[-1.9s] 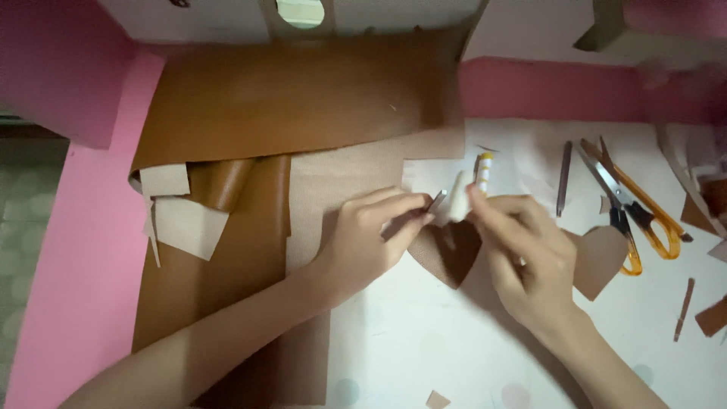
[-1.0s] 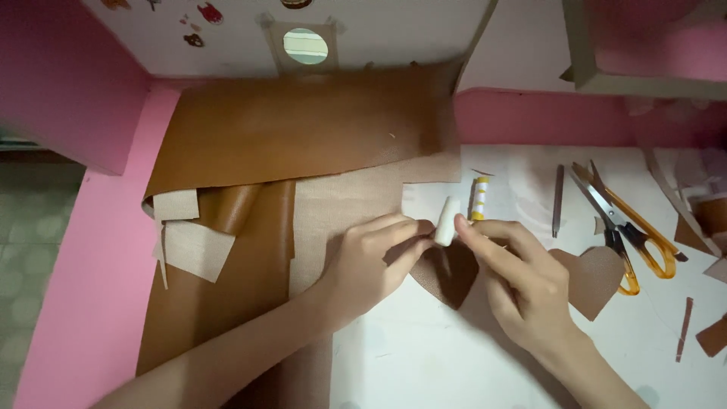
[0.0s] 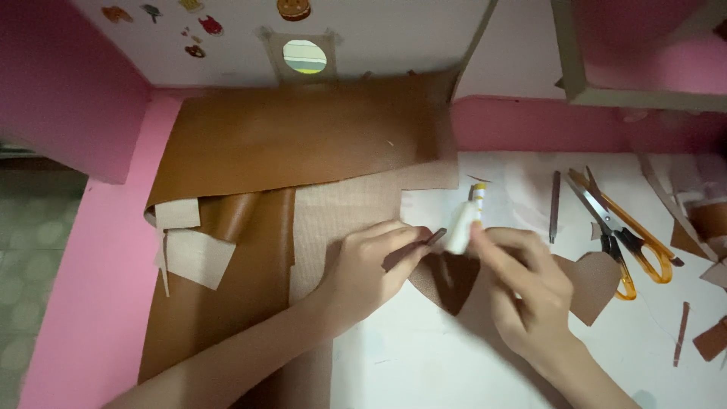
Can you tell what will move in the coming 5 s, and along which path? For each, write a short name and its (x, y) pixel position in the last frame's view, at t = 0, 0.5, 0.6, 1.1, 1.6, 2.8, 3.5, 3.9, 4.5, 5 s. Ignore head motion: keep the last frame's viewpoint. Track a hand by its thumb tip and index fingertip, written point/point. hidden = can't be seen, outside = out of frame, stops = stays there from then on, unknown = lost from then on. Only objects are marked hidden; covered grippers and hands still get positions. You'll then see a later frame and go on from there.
small white mallet: (461, 228) (473, 225) (445, 226) (476, 224) (456, 225) (460, 217) (456, 216) (454, 215) (492, 216) (457, 237)
metal stitching punch: (433, 240) (433, 239) (425, 241) (434, 240) (431, 241) (435, 238) (411, 222) (421, 231) (430, 247) (428, 249)
left hand: (424, 246)/(428, 238) (428, 245)/(429, 239) (426, 246)/(429, 241) (427, 246)/(430, 240) (428, 246)/(429, 243) (428, 248)/(428, 239) (412, 235)/(410, 228) (416, 241)/(418, 241) (423, 249)/(427, 250) (422, 250)/(428, 245)
right hand: (507, 267)/(473, 233) (514, 267)/(489, 230) (485, 258)/(458, 231) (509, 254)/(491, 228) (500, 265)/(472, 230) (473, 242)/(457, 218) (430, 281)/(455, 212) (440, 262)/(452, 212) (520, 244)/(503, 220) (509, 268)/(470, 247)

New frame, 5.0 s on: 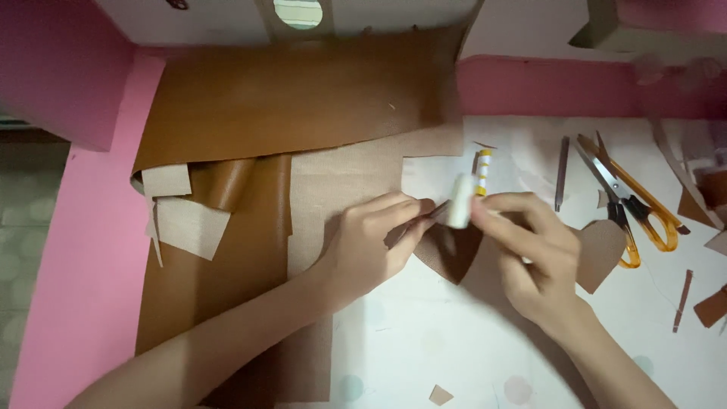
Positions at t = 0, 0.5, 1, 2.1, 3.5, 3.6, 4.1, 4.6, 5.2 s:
small white mallet: (461, 202) (448, 201) (447, 197) (453, 199) (450, 188) (450, 187) (451, 187) (454, 184) (477, 194)
metal stitching punch: (431, 215) (425, 214) (426, 212) (429, 214) (413, 188) (412, 187) (416, 187) (426, 196) (433, 210)
left hand: (424, 216)/(431, 211) (423, 218)/(430, 211) (425, 214)/(430, 207) (426, 215)/(432, 212) (414, 200)/(411, 199) (412, 200)/(412, 197) (416, 201)/(415, 201) (422, 206)/(418, 208) (424, 214)/(427, 218)
right hand: (514, 235)/(475, 212) (496, 225)/(456, 201) (488, 219)/(456, 201) (484, 225)/(467, 183) (431, 255)/(452, 164) (429, 255)/(454, 163) (430, 255)/(452, 164) (444, 230)/(455, 164) (498, 224)/(491, 187)

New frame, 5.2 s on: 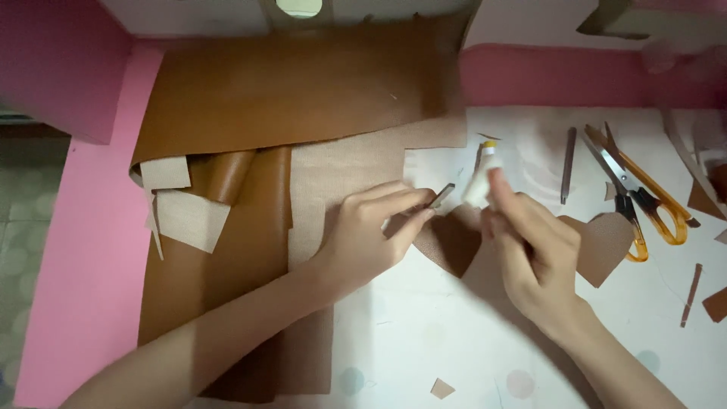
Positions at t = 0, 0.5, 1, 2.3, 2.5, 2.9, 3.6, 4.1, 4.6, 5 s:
small white mallet: (480, 185) (477, 177) (485, 174) (632, 125) (632, 124) (642, 229) (633, 121) (485, 185) (504, 193) (511, 191)
metal stitching punch: (568, 165) (568, 165) (568, 165) (567, 164) (555, 161) (520, 222) (591, 132) (580, 157) stops
right hand: (502, 216)/(495, 177) (498, 211)/(490, 167) (508, 218)/(484, 185) (559, 169)/(613, 170) (565, 170)/(586, 159) (528, 235)/(563, 270) (586, 136)/(608, 144) (496, 208)/(525, 145) (515, 212)/(538, 167) (525, 208)/(541, 164)

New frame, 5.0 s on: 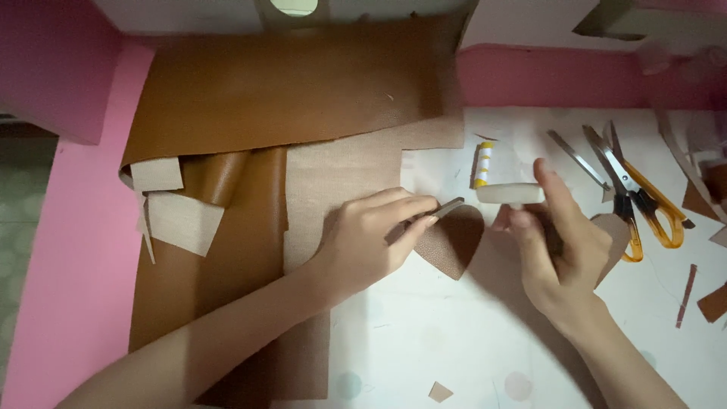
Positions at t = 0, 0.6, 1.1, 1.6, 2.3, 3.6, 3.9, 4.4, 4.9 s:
small white mallet: (510, 194) (468, 184) (457, 188) (457, 188) (500, 191) (489, 189) (487, 188) (490, 190) (495, 189)
metal stitching punch: (438, 211) (429, 191) (412, 183) (421, 191) (438, 210) stops
left hand: (428, 213)/(435, 208) (418, 206)/(411, 217) (413, 193)/(412, 189) (417, 204)/(412, 207) (425, 215)/(431, 219) stops
right hand: (525, 211)/(540, 167) (449, 229)/(481, 156) (432, 249)/(466, 162) (431, 251)/(465, 163) (517, 216)/(535, 168) (504, 206)/(506, 151) (503, 207)/(506, 151) (506, 210)/(510, 151) (510, 208)/(516, 153)

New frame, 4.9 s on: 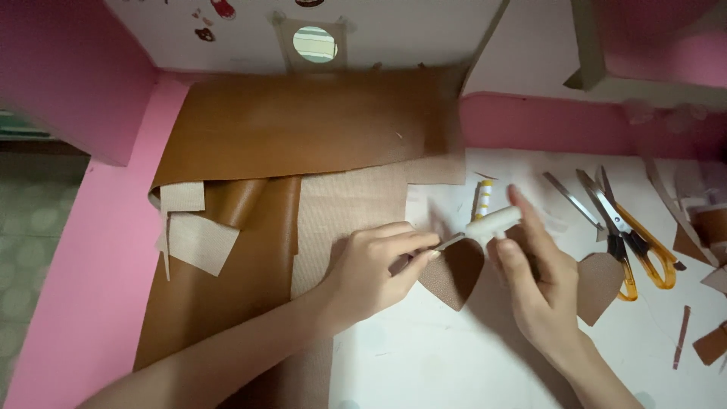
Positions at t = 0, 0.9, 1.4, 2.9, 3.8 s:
small white mallet: (493, 224) (488, 227) (465, 219) (458, 220) (472, 254)
metal stitching punch: (443, 244) (441, 244) (435, 238) (411, 236) (422, 257)
left hand: (429, 250)/(437, 247) (429, 249)/(435, 249) (429, 247)/(433, 239) (410, 248)/(403, 251) (416, 257)/(427, 254)
right hand: (507, 242)/(513, 191) (503, 246)/(506, 193) (434, 281)/(479, 192) (432, 283)/(465, 196) (487, 269)/(495, 231)

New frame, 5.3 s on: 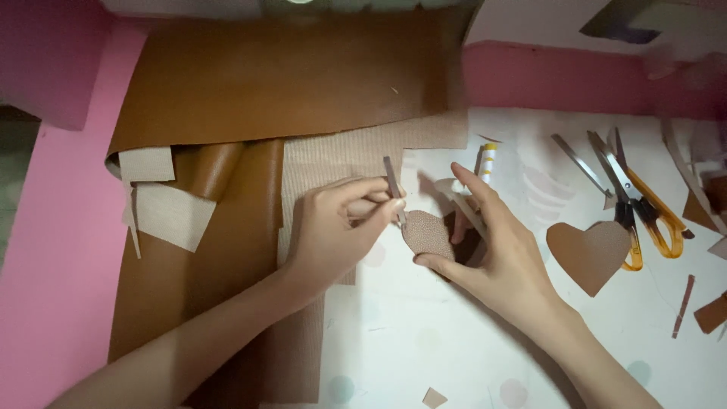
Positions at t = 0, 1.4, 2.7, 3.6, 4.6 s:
small white mallet: (457, 193) (475, 218) (471, 205) (450, 218) (454, 224)
metal stitching punch: (395, 191) (423, 228) stops
left hand: (399, 204)/(394, 206) (417, 230)/(430, 222) (416, 235)/(426, 228) (415, 236)/(403, 244) (413, 236)/(401, 244)
right hand: (417, 263)/(454, 168) (492, 237)/(500, 193) (486, 228)/(460, 196) (472, 238)/(458, 214) (475, 242)/(470, 222)

